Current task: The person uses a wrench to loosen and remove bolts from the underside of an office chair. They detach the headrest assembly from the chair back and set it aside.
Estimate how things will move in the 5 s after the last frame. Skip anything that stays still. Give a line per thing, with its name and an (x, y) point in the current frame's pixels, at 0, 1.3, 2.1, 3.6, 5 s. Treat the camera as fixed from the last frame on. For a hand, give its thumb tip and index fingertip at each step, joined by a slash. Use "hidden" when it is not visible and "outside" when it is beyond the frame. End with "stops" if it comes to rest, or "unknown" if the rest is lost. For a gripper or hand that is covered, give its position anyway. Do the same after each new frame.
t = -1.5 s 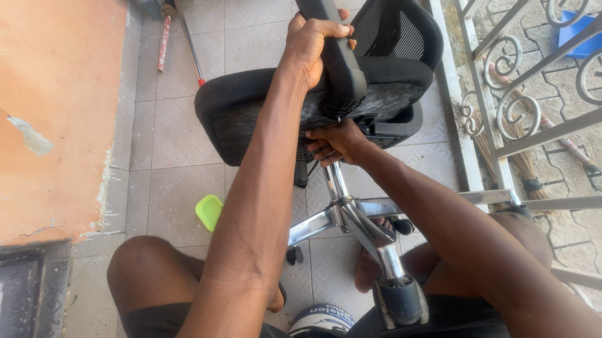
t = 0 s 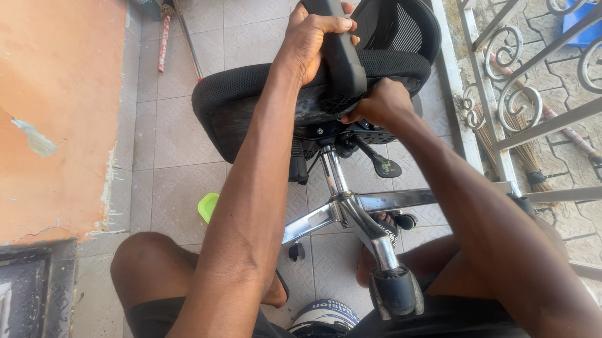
silver L-shaped hex key: (346, 115) (330, 122) (345, 121) (335, 117) (350, 114)
right hand: (348, 122)/(365, 113) (305, 123)/(307, 138) (353, 126)/(352, 131) (309, 130)/(308, 138) (366, 99)/(353, 113)

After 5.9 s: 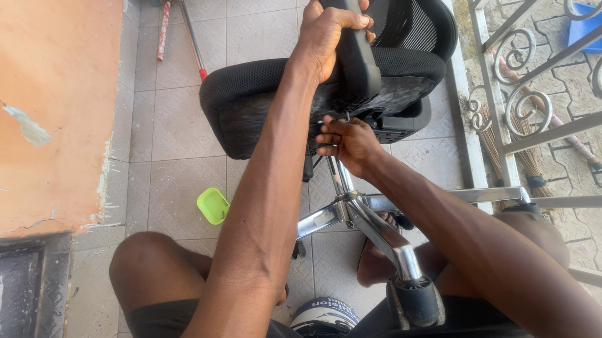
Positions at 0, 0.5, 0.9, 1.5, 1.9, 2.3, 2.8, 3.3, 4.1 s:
silver L-shaped hex key: (346, 116) (350, 116) (350, 121) (357, 118) (358, 113) (358, 116) (357, 114) (352, 116) (350, 114)
right hand: (327, 118)/(326, 123) (345, 125)/(351, 128) (344, 129)/(355, 136) (354, 119)/(368, 126) (358, 111)/(370, 124) (365, 102)/(362, 124) (367, 101)/(329, 127) (357, 106)/(324, 124) (359, 105)/(336, 115)

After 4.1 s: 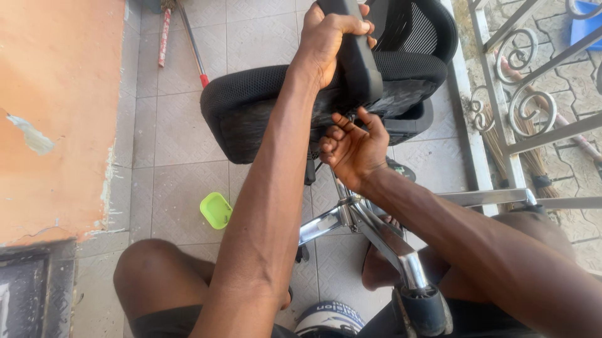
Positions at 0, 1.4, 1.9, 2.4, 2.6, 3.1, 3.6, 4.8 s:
silver L-shaped hex key: (352, 117) (368, 123) (358, 120) (367, 117) (366, 117) (365, 117) (360, 120) (351, 120)
right hand: (361, 109)/(338, 119) (363, 131)/(360, 128) (364, 117)/(372, 124) (384, 107)/(363, 117) (366, 115)/(350, 120) (369, 113)/(341, 126) (372, 111)/(345, 128) (323, 129)/(340, 130)

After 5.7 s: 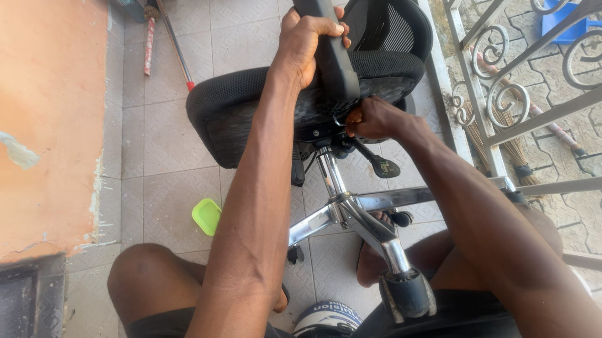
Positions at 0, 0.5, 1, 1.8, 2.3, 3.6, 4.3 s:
silver L-shaped hex key: (342, 124) (343, 121) (345, 116) (333, 121) (341, 123) (345, 118) (328, 124)
right hand: (348, 130)/(350, 128) (352, 112)/(359, 114) (359, 107)/(345, 114) (308, 139)/(308, 142) (339, 133)/(341, 137) (360, 103)/(340, 131) (313, 127)/(314, 141)

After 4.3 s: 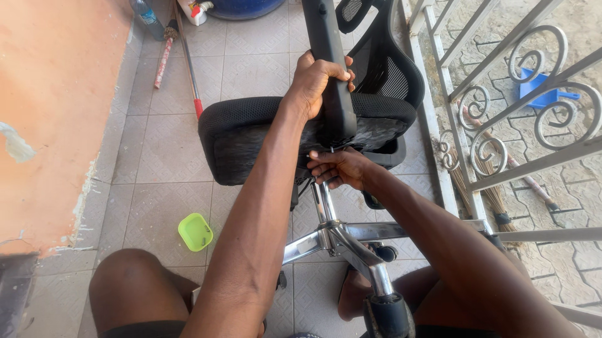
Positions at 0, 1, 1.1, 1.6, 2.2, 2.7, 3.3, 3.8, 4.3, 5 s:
silver L-shaped hex key: (325, 153) (336, 157) (340, 155) (342, 149) (329, 156) (347, 152) (342, 146) (333, 144) (317, 151) (340, 155)
right hand: (312, 154)/(311, 167) (338, 166)/(346, 164) (343, 161)/(351, 158) (359, 140)/(346, 152) (312, 162)/(308, 166) (350, 148)/(351, 158) (345, 143)/(342, 162) (340, 156)/(340, 166) (323, 148)/(327, 155) (343, 159)/(339, 160)

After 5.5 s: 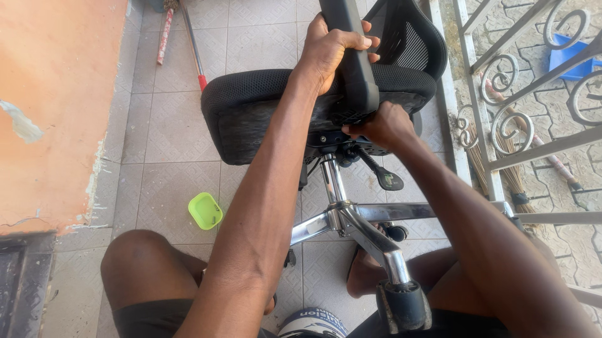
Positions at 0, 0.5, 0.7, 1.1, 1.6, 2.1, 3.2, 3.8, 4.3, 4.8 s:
silver L-shaped hex key: (352, 126) (358, 121) (351, 124) (348, 126) (352, 123) (347, 125) (354, 132) (356, 127) (368, 112) (366, 121)
black chair armrest: (354, 62) (353, 59) (352, 59) (348, 60) (346, 59) (346, 60) (343, 55) (345, 58) (331, 53) (343, 55)
left hand: (363, 45)/(354, 17) (362, 40)/(353, 16) (362, 39)/(355, 17) (359, 42)/(357, 20) (357, 40)/(354, 19) (356, 41)/(356, 20) (351, 30)/(342, 17) (356, 30)/(356, 21) (334, 16)/(332, 19) (342, 7)/(347, 13)
right hand: (347, 131)/(365, 132) (359, 123)/(367, 130) (357, 120)/(362, 133) (358, 117)/(347, 139) (360, 115)/(329, 135) (352, 117)/(340, 133) (348, 138)/(354, 139) (355, 132)/(364, 136) (358, 117)/(352, 135) (360, 121)/(352, 136)

